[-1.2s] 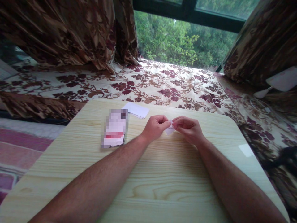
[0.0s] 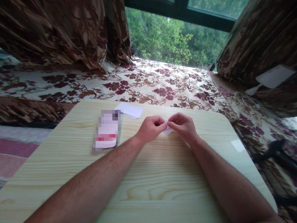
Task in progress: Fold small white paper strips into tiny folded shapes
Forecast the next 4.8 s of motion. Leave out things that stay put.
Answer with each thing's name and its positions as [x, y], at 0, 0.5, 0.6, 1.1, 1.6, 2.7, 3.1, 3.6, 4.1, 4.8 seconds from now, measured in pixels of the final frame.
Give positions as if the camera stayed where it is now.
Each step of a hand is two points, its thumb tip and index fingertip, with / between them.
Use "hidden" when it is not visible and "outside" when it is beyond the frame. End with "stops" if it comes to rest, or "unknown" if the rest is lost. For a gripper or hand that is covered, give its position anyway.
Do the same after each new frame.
left hand: [167, 125]/[165, 128] [168, 125]/[166, 127] [168, 125]/[166, 127] [167, 125]/[166, 128] [167, 123]/[165, 125] [165, 120]/[164, 122] stops

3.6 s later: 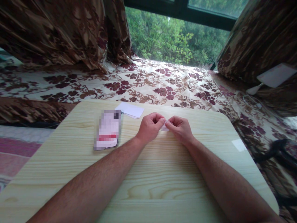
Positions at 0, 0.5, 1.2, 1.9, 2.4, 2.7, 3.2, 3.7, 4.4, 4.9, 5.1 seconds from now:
small folded white paper: [165, 126] [165, 126] [165, 125] [165, 125] [165, 127] [165, 127] [165, 123] [167, 121] [163, 114] stops
left hand: [165, 120]/[164, 121] [166, 120]/[164, 122] [164, 118]/[163, 121] [165, 119]/[163, 121] [165, 120]/[163, 123] [165, 121]/[163, 123] [163, 117]/[162, 120] [165, 120]/[165, 117] [163, 116]/[159, 117] [166, 121]/[163, 123] [166, 122]/[165, 124]
right hand: [165, 123]/[168, 126] [166, 123]/[168, 126] [166, 123]/[167, 125] [166, 124]/[169, 127] [167, 123]/[168, 127] [167, 123]/[168, 127] [165, 125]/[167, 125] [168, 120]/[168, 120] [167, 120]/[171, 123] [170, 118]/[171, 121] [168, 120]/[170, 121]

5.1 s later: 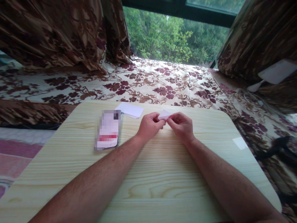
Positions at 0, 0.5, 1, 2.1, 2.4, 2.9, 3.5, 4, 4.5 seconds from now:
right hand: [168, 119]/[170, 120] [169, 122]/[165, 121] [169, 123]/[164, 123] [167, 120]/[170, 124] [167, 121]/[170, 125] [167, 120]/[170, 124] [166, 121]/[170, 125] stops

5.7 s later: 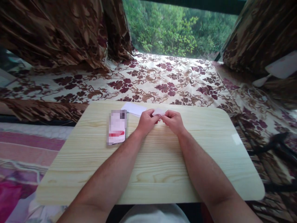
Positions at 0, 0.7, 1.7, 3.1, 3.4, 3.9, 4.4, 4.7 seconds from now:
small folded white paper: [159, 113] [160, 113] [159, 118] [162, 118] stops
left hand: [161, 116]/[160, 118] [157, 110]/[156, 113] [159, 112]/[158, 116] [163, 116]/[162, 112] stops
right hand: [162, 117]/[165, 120] [162, 117]/[166, 120] [163, 116]/[162, 115] [164, 114]/[164, 115] [164, 114]/[164, 114] stops

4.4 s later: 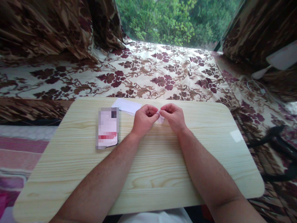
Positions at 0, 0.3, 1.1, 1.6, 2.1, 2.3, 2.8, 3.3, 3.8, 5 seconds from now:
left hand: [161, 115]/[157, 111] [161, 115]/[157, 112] [159, 112]/[157, 114] [158, 111]/[157, 115] stops
right hand: [160, 111]/[162, 110] [160, 111]/[162, 110] [159, 113]/[162, 111] [158, 113]/[161, 111] [159, 113]/[160, 114] [159, 113]/[160, 115] [159, 113]/[160, 115] [158, 114]/[160, 116] stops

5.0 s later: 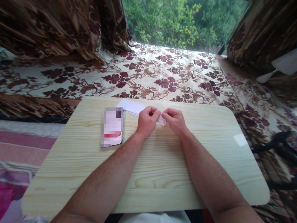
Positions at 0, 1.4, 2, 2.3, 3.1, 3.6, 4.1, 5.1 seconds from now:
small folded white paper: [161, 119] [161, 113] [163, 111] [159, 106] [160, 110] [160, 110] [158, 110] [162, 110]
left hand: [160, 112]/[159, 115] [157, 109]/[157, 108] [160, 112]/[160, 112] [159, 109]/[155, 111] [163, 115]/[162, 117] stops
right hand: [162, 114]/[164, 119] [160, 117]/[162, 115] [166, 111]/[165, 107] [167, 109]/[169, 109] [163, 112]/[167, 111] [164, 113]/[164, 113] [163, 115]/[162, 114] [166, 112]/[168, 114]

